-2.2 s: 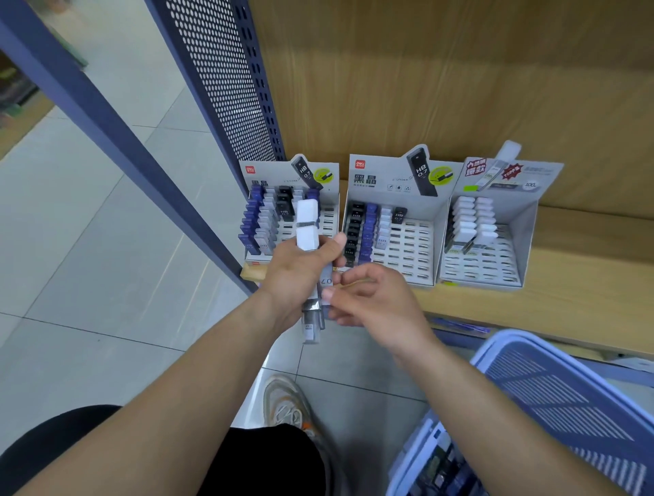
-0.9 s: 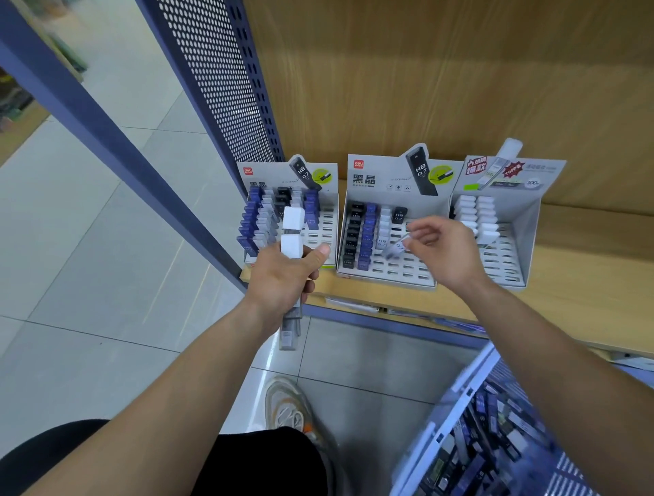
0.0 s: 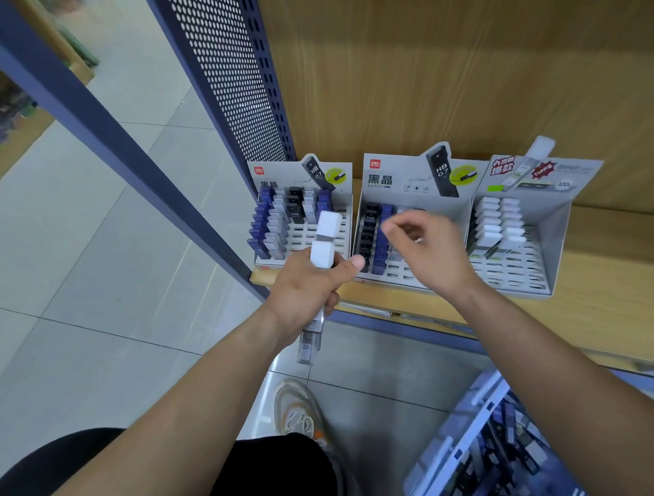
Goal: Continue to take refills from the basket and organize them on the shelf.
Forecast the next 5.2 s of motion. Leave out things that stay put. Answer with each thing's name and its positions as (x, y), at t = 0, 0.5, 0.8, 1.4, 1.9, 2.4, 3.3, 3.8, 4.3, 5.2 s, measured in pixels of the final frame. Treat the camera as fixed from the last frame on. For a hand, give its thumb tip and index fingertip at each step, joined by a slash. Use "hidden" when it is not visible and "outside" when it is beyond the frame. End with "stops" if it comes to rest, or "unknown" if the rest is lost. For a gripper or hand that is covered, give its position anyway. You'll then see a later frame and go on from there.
clear refill tube with white cap: (327, 231) (388, 236) (446, 230) (564, 246) (497, 251) (489, 253) stops
clear refill tube with white cap: (319, 282) (350, 296) (371, 292) (430, 297) (407, 293) (405, 285) (414, 294) (532, 244) (519, 251) (511, 257)
translucent grey lead refill case: (306, 349) (318, 347) (335, 340) (347, 336) (329, 340) (335, 352) (353, 409) stops
translucent grey lead refill case: hidden hidden hidden hidden hidden hidden hidden (386, 317) (411, 302) (405, 312)
purple lead refill case: hidden hidden hidden hidden hidden hidden hidden hidden (402, 310) (390, 320)
left hand: (361, 256)/(337, 273) (402, 278)/(381, 286) (420, 254)/(414, 272) (478, 266)/(465, 292) (431, 267)/(429, 279) (432, 261)/(431, 275) (444, 260)/(453, 277) (400, 283)/(417, 270) (420, 280)/(433, 262) (413, 286)/(419, 273)
right hand: (386, 225)/(382, 231) (394, 224)/(389, 236) (462, 207)/(457, 216) (586, 229)/(580, 224) (510, 245)/(502, 240) (507, 246)/(499, 242) (445, 240)/(434, 252) (554, 225)/(558, 228) (532, 244)/(529, 242) (525, 249)/(519, 244)

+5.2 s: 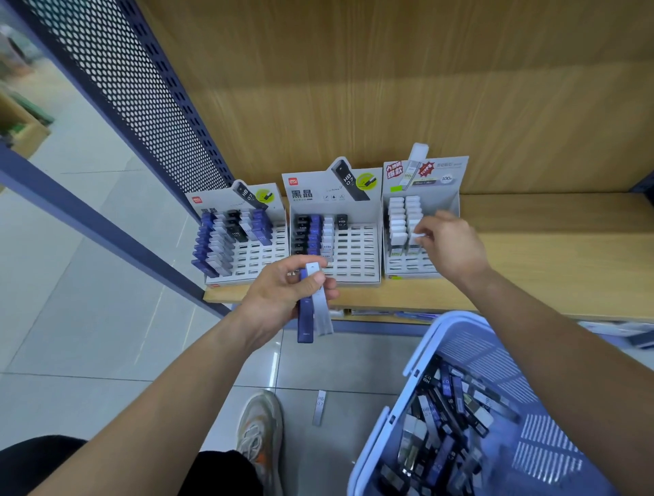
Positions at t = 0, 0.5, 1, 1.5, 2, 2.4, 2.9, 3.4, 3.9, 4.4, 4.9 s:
translucent grey lead refill case: (320, 299) (317, 278) (289, 280) (249, 229) (251, 232) (250, 235) stops
purple lead refill case: (306, 307) (302, 289) (274, 296) (199, 327) (213, 318) (204, 300) (212, 273) (251, 231) (260, 236) stops
left hand: (321, 275)/(327, 265) (315, 259)/(320, 252) (276, 259)/(284, 259) (192, 297)/(204, 282) (205, 291)/(208, 285) (197, 273)/(200, 275) (203, 273)/(205, 260) (229, 286)/(218, 267) (234, 290)/(224, 277) (235, 291)/(228, 278) (241, 302)/(233, 287)
right hand: (424, 235)/(420, 231) (308, 280)/(317, 249) (282, 261)/(284, 252) (247, 213)/(243, 208) (250, 221)/(246, 217) (244, 222)/(241, 221) (229, 216)/(224, 216) (247, 216)/(246, 210) (257, 230)/(256, 225) (255, 235)/(254, 230) (261, 244)/(263, 233)

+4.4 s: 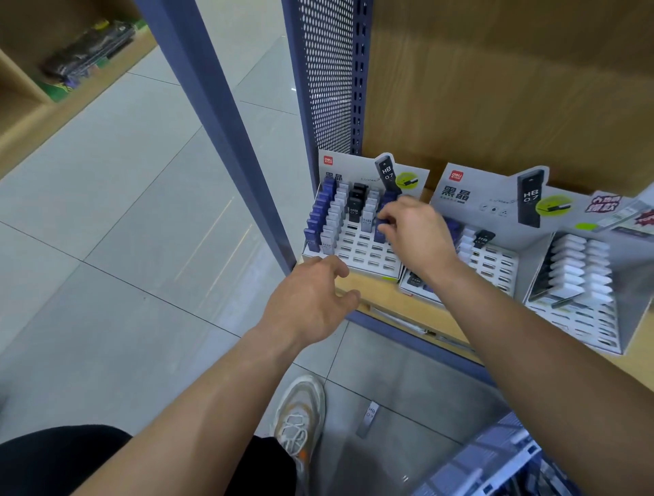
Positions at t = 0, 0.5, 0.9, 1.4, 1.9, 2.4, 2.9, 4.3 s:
translucent grey lead refill case: (368, 418) (368, 418) (368, 418) (377, 417) (433, 409) (551, 374) (474, 283) (460, 283)
left hand: (356, 287)/(345, 265) (359, 302)/(349, 278) (382, 417)/(370, 385) (376, 416)/(364, 407) (442, 392)/(441, 405) (534, 379)/(522, 361) (428, 327)/(426, 291) (420, 331)/(416, 298)
right hand: (383, 223)/(382, 217) (397, 240)/(400, 227) (434, 413)/(436, 391) (461, 439)/(457, 427) (501, 436)/(492, 422) (564, 370)/(570, 364) (485, 272)/(483, 272) (463, 282)/(463, 282)

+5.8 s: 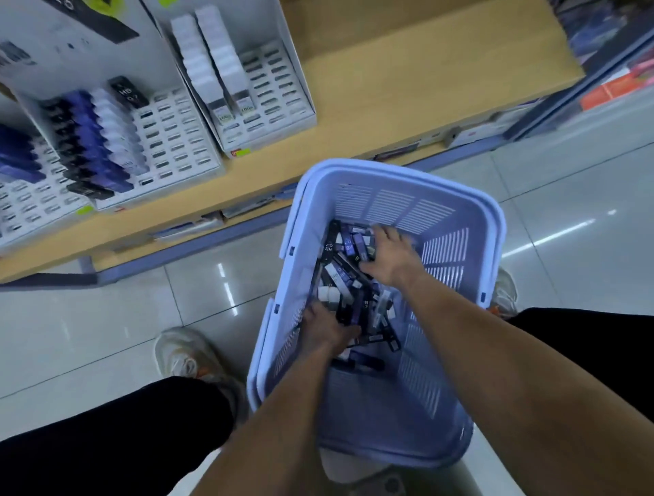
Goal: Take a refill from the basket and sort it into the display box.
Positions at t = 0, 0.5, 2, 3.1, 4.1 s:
bunch of assorted refill cases: (342, 291) (342, 291) (360, 286) (368, 297) (379, 284)
left hand: (358, 328)/(311, 299) (365, 321)/(318, 296) (370, 290)/(351, 284) (384, 288)/(372, 281) (398, 254)/(385, 257)
right hand: (361, 264)/(375, 224) (355, 276)/(378, 244) (377, 299)/(370, 283) (381, 294)/(380, 291) (413, 311)/(426, 327)

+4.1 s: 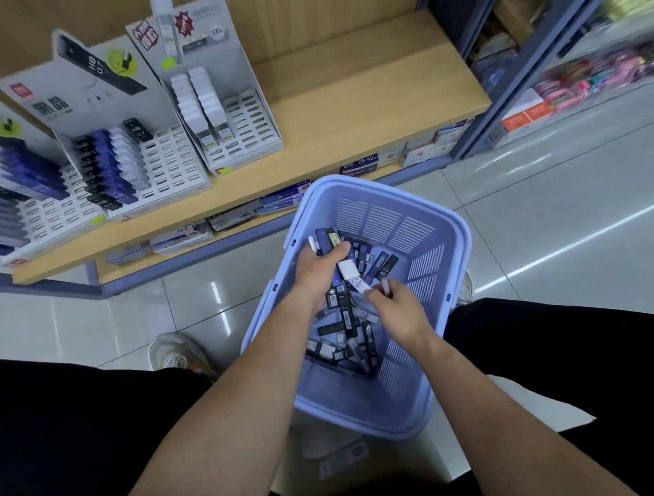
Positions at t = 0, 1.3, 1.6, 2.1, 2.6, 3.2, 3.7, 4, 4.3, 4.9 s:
bunch of assorted refill cases: (334, 266) (331, 260) (332, 257) (327, 255) (240, 219) (138, 210) (99, 240) (47, 271) outside outside
translucent grey lead refill case: (386, 287) (393, 270) (381, 271) (375, 267) (380, 203) (250, 165) (202, 180) (131, 193) (40, 189) outside
black lead refill case: hidden hidden hidden hidden (271, 231) (179, 228) (135, 252) (85, 281) (25, 291) outside
left hand: (351, 243)/(343, 248) (340, 232)/(342, 238) (345, 235)/(340, 237) (345, 233)/(339, 234) (270, 179)/(261, 188) (175, 162)/(166, 164) (123, 195)/(107, 205) (68, 228)/(59, 226) outside outside
right hand: (365, 288)/(376, 301) (371, 264)/(363, 273) (360, 261)/(354, 271) (344, 261)/(354, 248) (372, 147)/(322, 175) (250, 142)/(223, 147) (190, 156)/(181, 144) (133, 158)/(133, 162) (41, 166)/(9, 145) outside

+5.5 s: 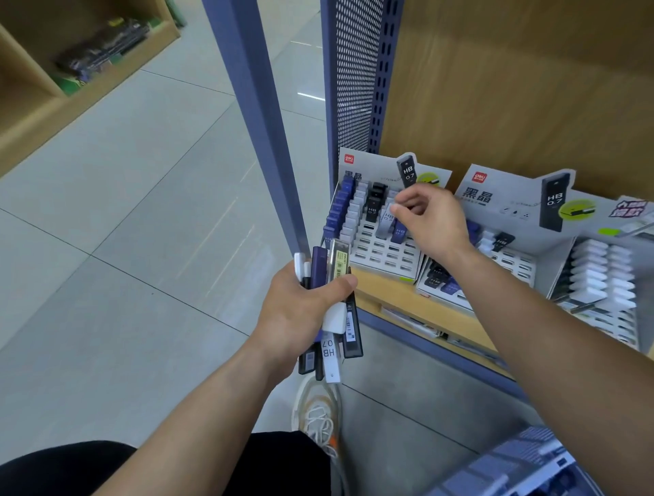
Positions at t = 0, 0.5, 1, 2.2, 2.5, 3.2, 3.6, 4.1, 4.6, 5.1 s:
bunch of assorted refill cases: (328, 309) (331, 307) (333, 304) (454, 305) (449, 308) (419, 303) (358, 304) (319, 311) (331, 307) (332, 302)
black lead refill case: (352, 324) (355, 321) (359, 317) (500, 325) (514, 329) (504, 297) (442, 268) (370, 208) (372, 213) (371, 214)
left hand: (354, 273)/(345, 272) (359, 269)/(347, 269) (359, 263)/(347, 264) (494, 262)/(470, 267) (493, 272)/(472, 278) (481, 267)/(428, 270) (390, 268)/(379, 273) (341, 275)/(332, 285) (354, 272)/(346, 277) (357, 263)/(351, 267)
right hand: (393, 205)/(395, 203) (398, 210)/(398, 210) (386, 212)/(386, 210) (488, 343)/(502, 334) (509, 316)/(516, 333) (501, 289)/(496, 268) (439, 261)/(452, 216) (369, 188)/(371, 183) (371, 198)/(369, 193) (372, 198)/(371, 201)

